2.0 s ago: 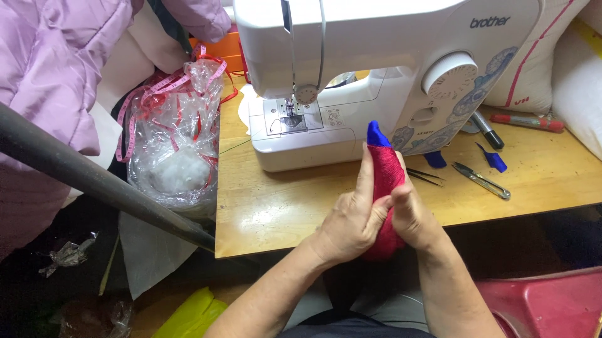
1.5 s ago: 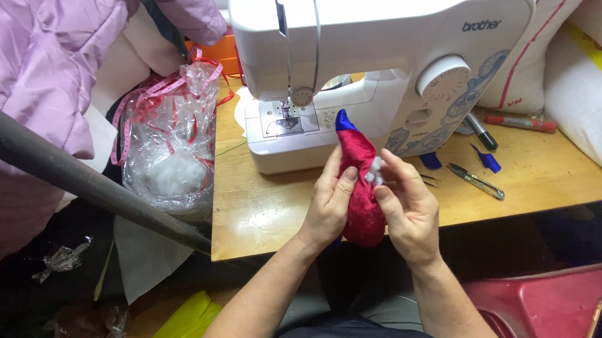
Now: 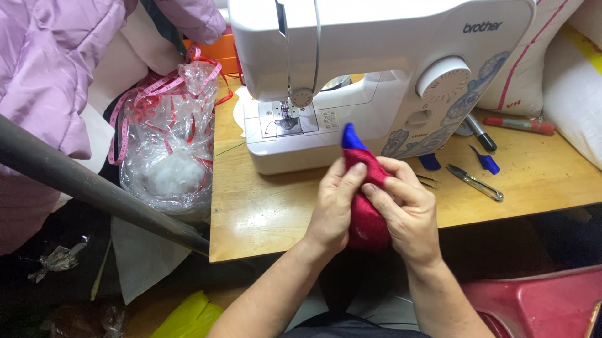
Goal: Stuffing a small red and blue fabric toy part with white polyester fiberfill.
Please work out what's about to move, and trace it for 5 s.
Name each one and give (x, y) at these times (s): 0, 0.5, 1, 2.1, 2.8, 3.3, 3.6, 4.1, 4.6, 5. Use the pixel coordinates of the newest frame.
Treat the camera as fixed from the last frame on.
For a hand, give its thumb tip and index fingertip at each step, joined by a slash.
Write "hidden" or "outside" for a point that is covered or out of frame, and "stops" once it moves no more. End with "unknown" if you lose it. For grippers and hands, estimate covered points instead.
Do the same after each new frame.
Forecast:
red and blue fabric toy part: (366, 191) (364, 187) (369, 176) (367, 189) (347, 179) (343, 187) (350, 191) (362, 206) (367, 202) (375, 197)
left hand: (362, 165)/(370, 156) (368, 175)/(370, 157) (381, 195)/(364, 174) (370, 158)/(378, 173) (338, 144)/(346, 145) (331, 140)/(349, 138) (354, 147)/(371, 142) (373, 180)/(370, 152) (389, 209)/(384, 155) (386, 208)/(366, 136)
right hand: (364, 186)/(360, 174) (374, 204)/(350, 162) (379, 188)/(347, 159) (362, 181)/(335, 185) (355, 188)/(356, 164) (356, 198)/(347, 170) (350, 192)/(343, 183) (367, 179)/(372, 163) (374, 176)/(367, 168) (367, 162)/(369, 151)

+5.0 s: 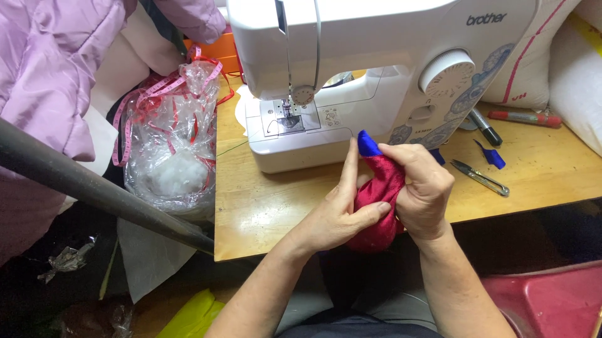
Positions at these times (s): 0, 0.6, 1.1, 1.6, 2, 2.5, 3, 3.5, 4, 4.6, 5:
red and blue fabric toy part: (379, 194) (369, 206) (387, 206) (375, 179) (370, 184) (380, 167) (369, 175) (382, 183) (363, 182) (366, 184) (366, 176)
left hand: (390, 206)/(369, 133) (373, 198)/(369, 134) (392, 221)/(385, 153) (371, 217)/(370, 173) (360, 195)/(361, 184) (351, 192)/(365, 161) (365, 179)/(372, 157) (382, 199)/(380, 162) (365, 159)/(380, 161) (365, 165)/(380, 157) (366, 154)/(381, 157)
right hand: (370, 159)/(372, 148) (374, 180)/(357, 157) (394, 156)/(395, 146) (390, 167)/(399, 158) (376, 190)/(369, 170) (367, 195)/(359, 187) (375, 188)/(356, 183) (389, 179)/(371, 171) (371, 191)/(364, 175) (373, 181)/(367, 169) (371, 188)/(363, 165)

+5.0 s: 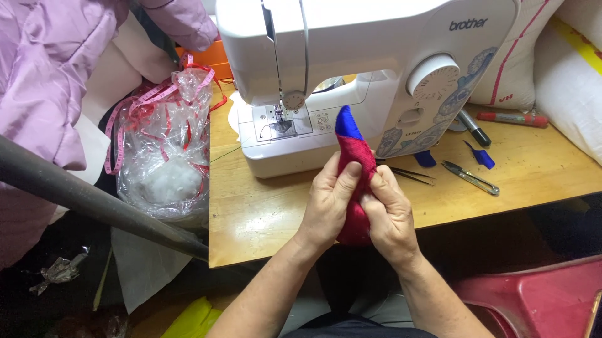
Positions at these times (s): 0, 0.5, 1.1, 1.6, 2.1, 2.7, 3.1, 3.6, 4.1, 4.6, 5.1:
red and blue fabric toy part: (357, 178) (359, 184) (365, 178) (360, 180) (359, 190) (346, 180) (354, 185) (354, 188) (352, 213) (350, 194) (352, 206)
left hand: (355, 158)/(370, 160) (359, 160)/(377, 173) (363, 174)/(370, 153) (355, 175)/(363, 152) (358, 171)/(368, 164) (355, 164)/(363, 139) (368, 181)/(372, 152) (366, 170)/(376, 157) (370, 198)/(375, 193) (364, 178)/(370, 174) (372, 180)/(375, 189)
right hand: (362, 190)/(354, 168) (364, 193)/(345, 169) (368, 204)/(357, 167) (371, 195)/(363, 173) (372, 188)/(353, 177) (369, 188)/(375, 157) (371, 183)/(375, 173) (359, 209)/(377, 169) (378, 246)/(364, 218) (365, 220)/(369, 188) (355, 237)/(358, 204)

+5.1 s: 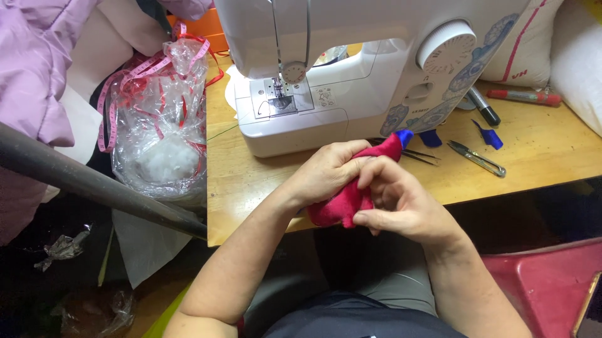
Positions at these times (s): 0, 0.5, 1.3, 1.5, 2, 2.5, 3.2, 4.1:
red and blue fabric toy part: (352, 186) (357, 188) (351, 178) (351, 181) (347, 184) (358, 191) (351, 175) (349, 172)
left hand: (373, 159)/(376, 168) (377, 159)/(378, 168) (343, 185)/(375, 148) (348, 168)/(377, 149) (355, 187)/(363, 159) (363, 161)/(364, 169) (353, 141)/(353, 151) (349, 138)/(350, 148)
right hand: (355, 218)/(358, 184) (355, 206)/(351, 190) (357, 202)/(361, 184) (362, 200)/(366, 190) (362, 201)/(350, 199) (361, 224)/(358, 207) (353, 203)/(358, 182) (358, 188)/(361, 164)

